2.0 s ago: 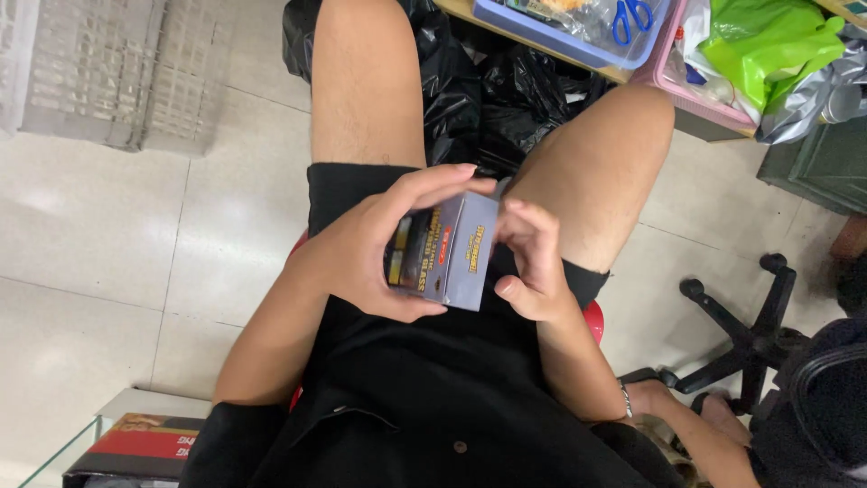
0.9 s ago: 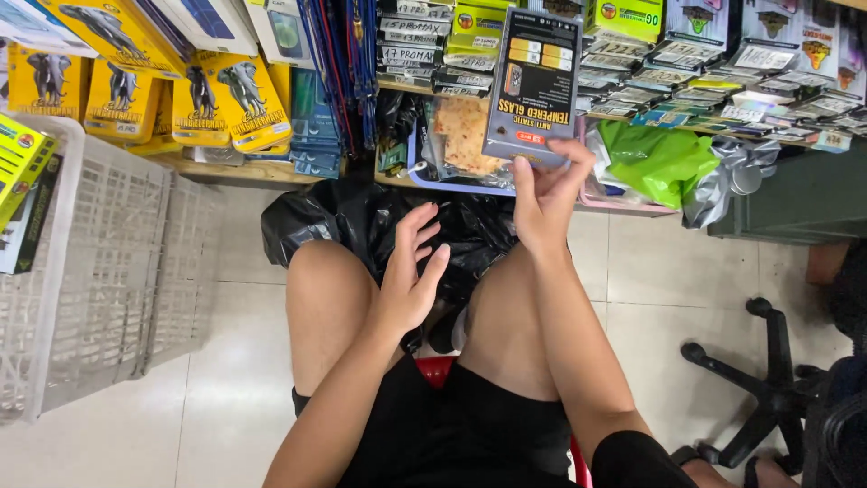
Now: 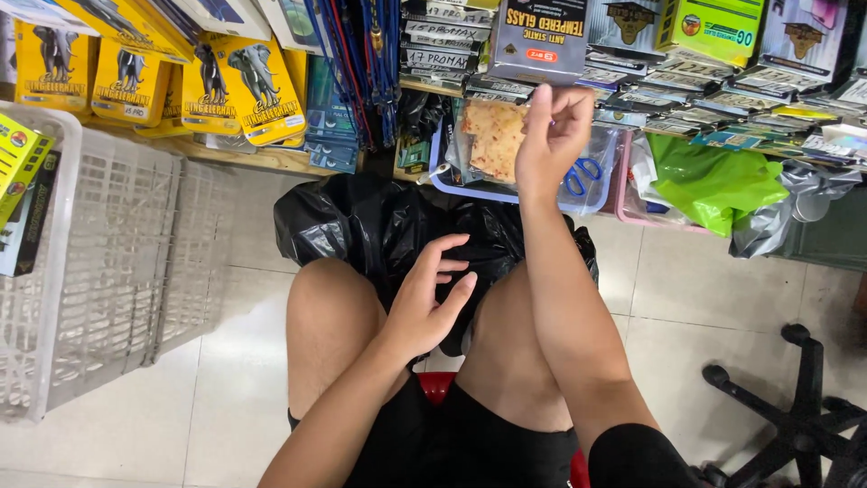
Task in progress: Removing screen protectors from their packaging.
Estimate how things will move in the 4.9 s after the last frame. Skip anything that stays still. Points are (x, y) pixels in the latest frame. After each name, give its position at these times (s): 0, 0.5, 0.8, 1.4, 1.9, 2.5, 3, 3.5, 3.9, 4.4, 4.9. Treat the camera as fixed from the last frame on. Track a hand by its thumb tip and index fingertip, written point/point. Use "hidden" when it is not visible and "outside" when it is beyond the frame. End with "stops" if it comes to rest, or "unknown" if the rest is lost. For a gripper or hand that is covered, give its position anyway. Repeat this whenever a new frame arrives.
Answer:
gray tempered glass box: (540, 33) (575, 37) (575, 37) (575, 37) (575, 37) (575, 37) (575, 37) (575, 37) (575, 37) hidden hidden
yellow-green screen protector box: (20, 165) (20, 165) (20, 165) (36, 158) (50, 153) (178, 323) (449, 443) outside outside outside outside
left hand: (473, 278)/(461, 237) (465, 280)/(458, 248) (413, 312)/(412, 277) (115, 232)/(23, 211) (86, 226)/outside (119, 476)/(116, 337) outside outside outside outside outside
right hand: (544, 91)/(550, 113) (495, 121)/(521, 80) (435, 236)/(451, 185) (248, 365)/(246, 316) (250, 347)/(245, 304) (288, 365)/(288, 309) (561, 446)/(546, 396) outside outside outside outside

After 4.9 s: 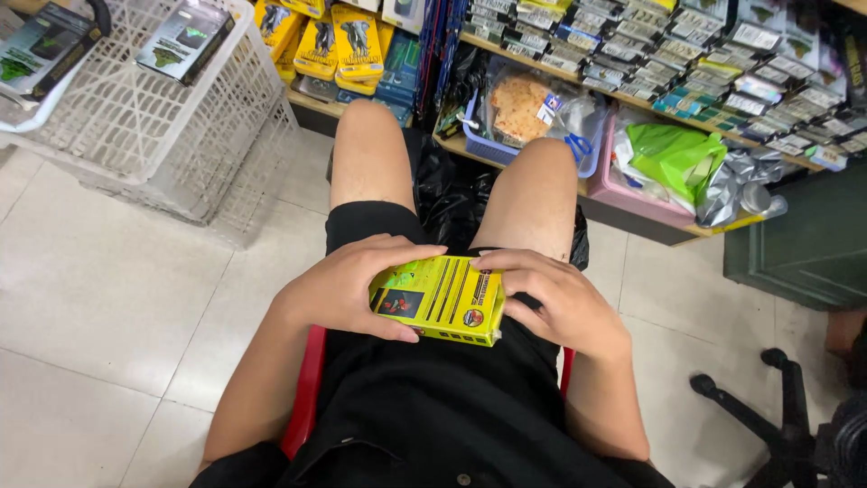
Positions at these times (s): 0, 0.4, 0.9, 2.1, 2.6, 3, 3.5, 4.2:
yellow-green screen protector box: (439, 297) (474, 284) (459, 259) (342, 230) (386, 208) (375, 212) (382, 218) (376, 214)
white screen protector sleeve: hidden hidden hidden (497, 232) (409, 292) stops
left hand: (412, 343)/(445, 247) (417, 343)/(449, 240) (459, 310)/(456, 215) (243, 258)/(264, 136) (357, 246)/(332, 177) (340, 265)/(317, 179) (347, 260)/(337, 186) (347, 257)/(338, 187)
right hand: (499, 302)/(512, 291) (531, 281)/(555, 287) (537, 233)/(493, 216) (530, 227)/(512, 218) (442, 283)/(452, 270) (450, 275)/(448, 268) (455, 272)/(451, 268) (465, 260)/(458, 260)

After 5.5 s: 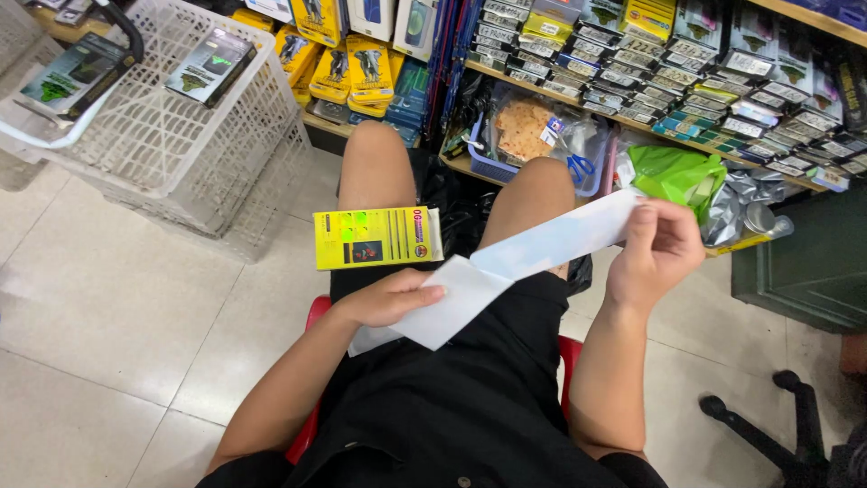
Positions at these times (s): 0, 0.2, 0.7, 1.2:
white screen protector sleeve: (558, 237) (589, 253) (512, 285) (500, 289)
white screen protector sleeve: (448, 301) (443, 263) (528, 237) (463, 278)
left hand: (441, 291)/(458, 299) (427, 253)/(467, 241) (498, 253)/(545, 266) (455, 320)/(512, 297)
right hand: (635, 205)/(634, 206) (681, 216)/(666, 220) (577, 237)/(579, 238) (577, 241)/(578, 232)

